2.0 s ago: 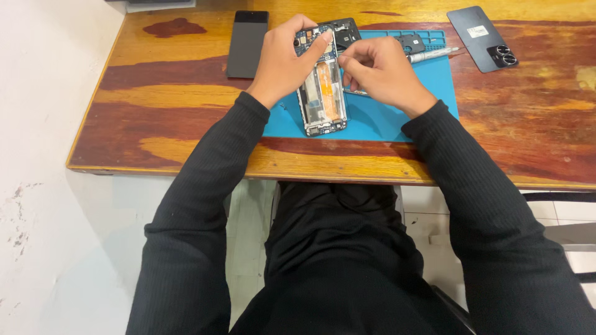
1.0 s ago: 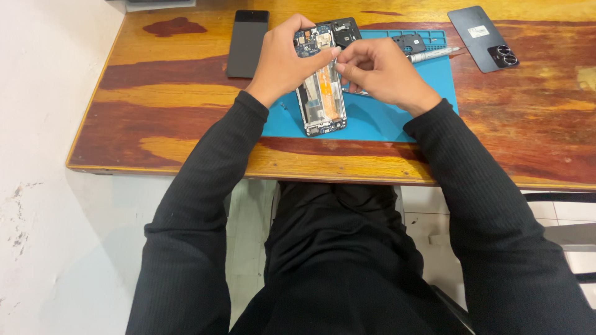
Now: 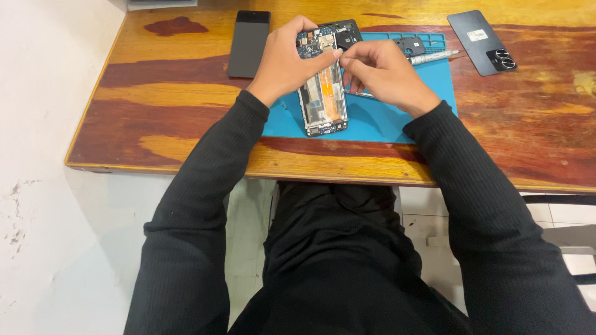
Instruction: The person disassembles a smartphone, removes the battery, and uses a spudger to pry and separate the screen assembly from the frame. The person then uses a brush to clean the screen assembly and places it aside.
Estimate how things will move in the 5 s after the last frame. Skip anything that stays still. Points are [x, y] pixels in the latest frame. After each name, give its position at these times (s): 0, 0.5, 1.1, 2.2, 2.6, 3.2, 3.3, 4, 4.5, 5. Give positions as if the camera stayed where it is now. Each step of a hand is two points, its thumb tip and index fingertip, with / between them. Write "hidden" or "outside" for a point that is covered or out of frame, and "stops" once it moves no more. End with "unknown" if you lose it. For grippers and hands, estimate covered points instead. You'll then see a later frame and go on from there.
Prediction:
thin metal pry tool: [368, 96] [368, 96] [368, 96] [368, 96] [368, 96] [368, 96] [368, 96] [368, 96] [360, 90] [383, 62]
left hand: [337, 55]/[316, 38] [336, 55]/[315, 39] [337, 54]/[315, 41] [335, 50]/[316, 38] [336, 54]/[316, 37] [337, 55]/[315, 40] [337, 55]/[315, 39] [337, 58]/[315, 40] [336, 68]/[319, 49] [336, 67]/[320, 49]
right hand: [344, 63]/[339, 70] [343, 63]/[338, 69] [343, 65]/[338, 69] [341, 70]/[337, 71] [342, 64]/[338, 72] [343, 66]/[338, 70] [342, 66]/[337, 70] [354, 63]/[351, 66] [368, 102]/[373, 90] [385, 60]/[384, 66]

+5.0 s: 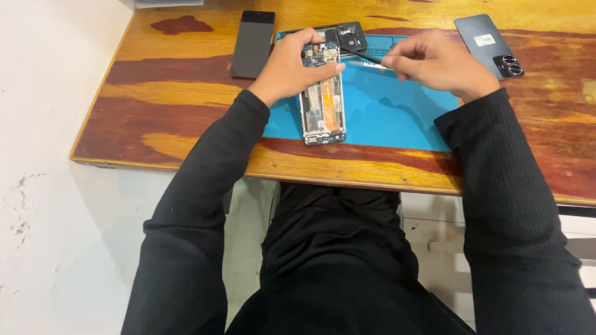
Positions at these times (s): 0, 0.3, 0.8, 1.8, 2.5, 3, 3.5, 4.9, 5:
thin metal pry tool: [386, 68] [370, 76] [367, 84] [369, 79] [368, 90] stops
left hand: [340, 70]/[324, 52] [338, 72]/[324, 55] [339, 73]/[325, 52] [339, 73]/[325, 52] [339, 73]/[323, 55] [339, 73]/[323, 57] [338, 71]/[321, 52] [336, 56]/[314, 41] [336, 55]/[314, 42]
right hand: [390, 64]/[389, 70] [374, 78]/[374, 78] [369, 87]/[372, 86] [372, 82]/[377, 82] [371, 93]/[377, 95] [368, 95]/[376, 95] [355, 95]/[356, 95] [351, 91]/[355, 93] [351, 91]/[354, 94]

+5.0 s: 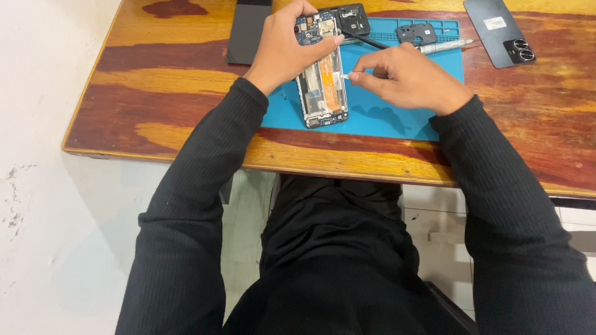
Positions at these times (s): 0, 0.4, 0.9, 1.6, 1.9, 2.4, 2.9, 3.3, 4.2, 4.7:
thin metal pry tool: [368, 76] [368, 75] [369, 76] [371, 83] [369, 85] [369, 88] [371, 91] [368, 98] stops
right hand: [353, 79]/[357, 83] [355, 78]/[359, 81] [355, 79]/[359, 82] [358, 84]/[359, 82] [354, 87]/[356, 80] [355, 88]/[357, 82] [356, 93]/[357, 92] [359, 101]/[358, 99] [365, 106]/[363, 100] [360, 106]/[359, 102]

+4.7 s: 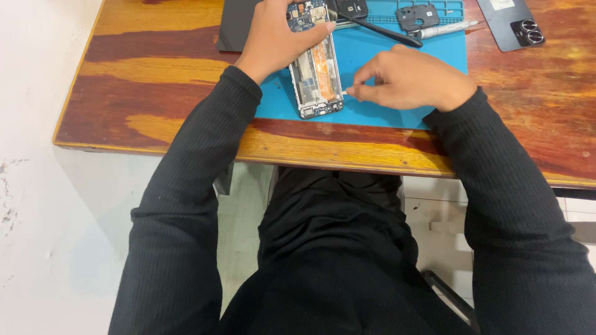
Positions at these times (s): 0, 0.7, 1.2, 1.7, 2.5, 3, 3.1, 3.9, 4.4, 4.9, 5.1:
opened smartphone chassis with orange flex cable: [315, 59] [313, 58] [332, 15] [361, 61] [355, 62] [353, 64] stops
thin metal pry tool: [367, 90] [366, 88] outside outside outside [403, 21] [404, 20] [405, 26] [405, 29] [402, 28] [400, 25]
left hand: [328, 30]/[309, 7] [327, 26]/[308, 11] outside [352, 36]/[358, 15] [351, 37]/[367, 2] [352, 32]/[365, 10] [351, 34]/[366, 3] [350, 34]/[360, 2] [348, 30]/[364, 6] stops
right hand: [357, 94]/[356, 89] [349, 90]/[363, 94] [375, 10]/[382, 24] outside/[383, 16] [397, 11]/[397, 2] [384, 29]/[388, 13] [381, 30]/[385, 13] [384, 29]/[385, 24] [384, 32]/[387, 24] [378, 34]/[380, 22] [373, 25]/[377, 18]

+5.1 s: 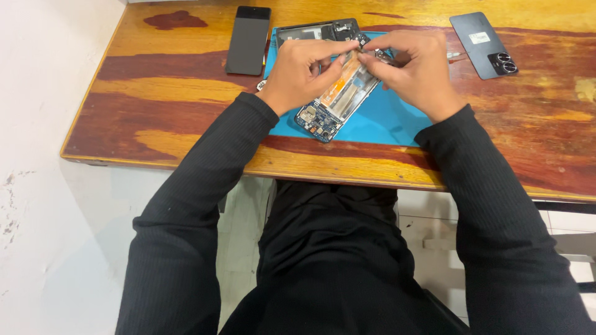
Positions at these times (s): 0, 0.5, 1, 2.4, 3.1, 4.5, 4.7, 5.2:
opened smartphone chassis with orange flex cable: [343, 88] [345, 86] [341, 92] [340, 96] [356, 89] stops
thin metal pry tool: [387, 57] [381, 49] [376, 42] [380, 47] [399, 37] [390, 37] stops
left hand: [343, 60]/[357, 41] [347, 58]/[351, 39] [348, 55]/[329, 70] [345, 47]/[333, 75] [341, 65]/[347, 63] [346, 68]/[346, 70] stops
right hand: [364, 57]/[367, 51] [367, 47]/[382, 26] [367, 49]/[359, 57] [368, 55]/[365, 65] [381, 40]/[377, 49] [376, 46]/[374, 55] stops

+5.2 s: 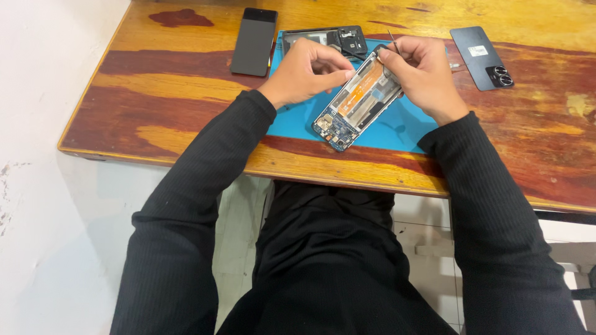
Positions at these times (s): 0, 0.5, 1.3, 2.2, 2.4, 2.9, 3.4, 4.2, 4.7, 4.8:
opened smartphone chassis with orange flex cable: [361, 98] [358, 101] [354, 106] [352, 108] [353, 107] [362, 88] [361, 92] [362, 92] [352, 105] [351, 109]
thin metal pry tool: [395, 47] [393, 50] [387, 53] [383, 55] [382, 53] [400, 37] [403, 45] [403, 52] [403, 56] hidden
left hand: [351, 78]/[353, 75] [354, 70]/[353, 76] [356, 66]/[355, 72] [353, 54]/[352, 72] [353, 55]/[352, 72] [361, 102]/[361, 54] [370, 126]/[380, 51] [365, 118]/[383, 55] [350, 132]/[385, 74] [346, 136]/[386, 79]
right hand: [382, 54]/[378, 62] [378, 57]/[376, 68] [372, 62]/[370, 71] [371, 64]/[370, 75] [372, 56]/[372, 73] [389, 42]/[388, 64] [384, 50]/[383, 63] [400, 32]/[387, 63] [406, 65]/[407, 58] [402, 69]/[402, 63]

